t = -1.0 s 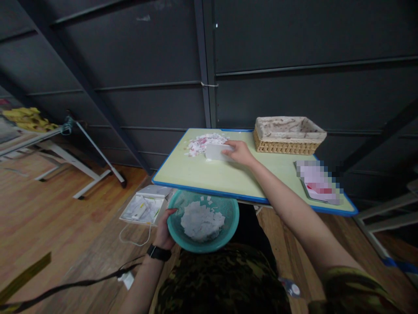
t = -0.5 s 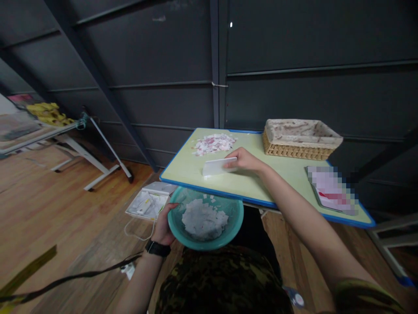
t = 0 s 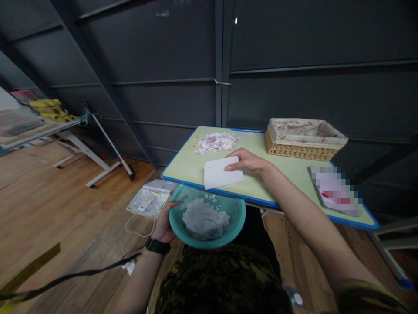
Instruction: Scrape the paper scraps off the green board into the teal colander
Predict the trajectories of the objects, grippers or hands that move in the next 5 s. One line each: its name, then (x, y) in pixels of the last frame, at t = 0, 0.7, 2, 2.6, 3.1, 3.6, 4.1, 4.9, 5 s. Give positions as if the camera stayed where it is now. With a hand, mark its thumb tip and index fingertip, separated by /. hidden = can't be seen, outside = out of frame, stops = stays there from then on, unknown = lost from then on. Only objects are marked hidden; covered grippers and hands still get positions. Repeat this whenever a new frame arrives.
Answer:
white plastic scraper card: (222, 173) (226, 159) (234, 143) (235, 142) (235, 145) (237, 147) stops
teal colander: (207, 217) (209, 218) (211, 223) stops
right hand: (227, 171)/(225, 168) (228, 157)/(233, 155) (237, 141)/(241, 149) (238, 140)/(242, 149) (240, 138)/(242, 146) stops

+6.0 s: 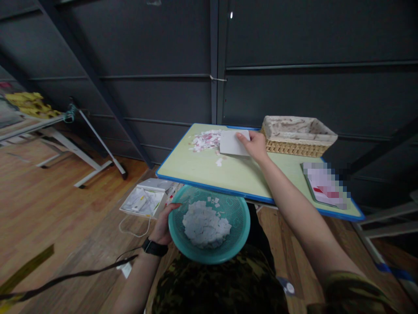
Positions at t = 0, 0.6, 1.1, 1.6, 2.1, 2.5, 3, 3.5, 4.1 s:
white plastic scraper card: (233, 143) (232, 147) (229, 147) (231, 147) (229, 149) (230, 150) (232, 150) (231, 152) (230, 156)
right hand: (237, 134)/(238, 142) (235, 137)/(237, 144) (231, 139)/(234, 146) (233, 139)/(236, 145) (232, 140)/(235, 147) (232, 141)/(236, 147) (234, 140)/(237, 145) (231, 145)/(234, 148) (233, 153)/(239, 151)

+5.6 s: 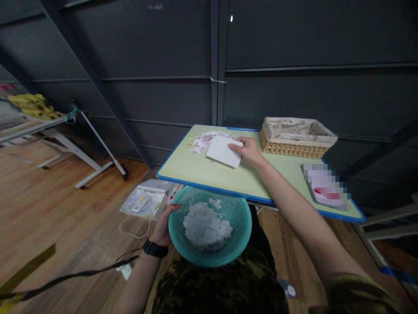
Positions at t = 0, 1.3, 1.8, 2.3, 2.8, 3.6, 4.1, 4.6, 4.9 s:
white plastic scraper card: (224, 151) (238, 156) (231, 151) (221, 153) (219, 142) (216, 147) (223, 144) (215, 146) (214, 147)
right hand: (228, 146)/(233, 147) (241, 154)/(243, 151) (235, 150)/(242, 148) (227, 151)/(227, 150) (225, 148)/(228, 152) (225, 150)/(227, 153) (228, 148)/(230, 151) (224, 151)/(226, 154) (223, 150)/(225, 155)

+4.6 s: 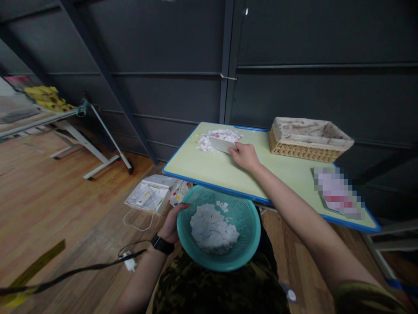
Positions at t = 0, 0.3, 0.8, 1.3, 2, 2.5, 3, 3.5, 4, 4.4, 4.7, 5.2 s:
white plastic scraper card: (222, 145) (221, 145) (222, 144) (222, 144) (226, 146) (226, 144) (225, 147) (227, 146) (229, 145) (229, 146) (232, 146) (229, 148)

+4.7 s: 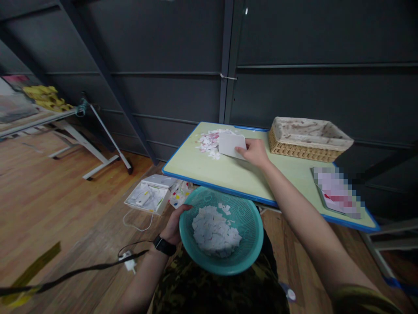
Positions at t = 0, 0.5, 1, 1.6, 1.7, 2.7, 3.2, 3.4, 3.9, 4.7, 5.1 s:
white plastic scraper card: (231, 146) (229, 148) (225, 148) (225, 153) (226, 151) (226, 163) (225, 168) (229, 144) (219, 156) (230, 153) (229, 158)
teal colander: (221, 229) (220, 229) (218, 226) (216, 223) (216, 222) (213, 219) stops
left hand: (193, 208)/(198, 202) (193, 208)/(198, 202) (190, 206)/(195, 204) (189, 205)/(194, 200) (189, 205)/(194, 201) (185, 203)/(190, 202) (185, 203)/(188, 202) stops
right hand: (237, 148)/(239, 151) (234, 151)/(238, 154) (230, 152)/(235, 156) (231, 158)/(236, 158) (232, 156)/(237, 157) (234, 170)/(235, 166) (234, 172)/(233, 168) (233, 150)/(236, 149) (225, 162)/(229, 161) (236, 157)/(241, 157) (236, 163)/(236, 160)

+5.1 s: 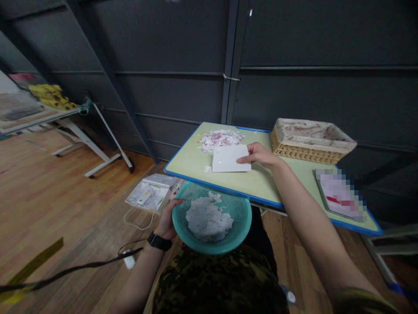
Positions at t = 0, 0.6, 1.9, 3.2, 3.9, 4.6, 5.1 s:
white plastic scraper card: (231, 159) (229, 155) (232, 153) (221, 156) (221, 156) (219, 163) (220, 165)
right hand: (238, 163)/(238, 161) (235, 159)/(239, 159) (236, 157)/(241, 157) (227, 162)/(230, 161) (227, 162)/(229, 162) (227, 170)/(227, 167) (227, 171)/(228, 169)

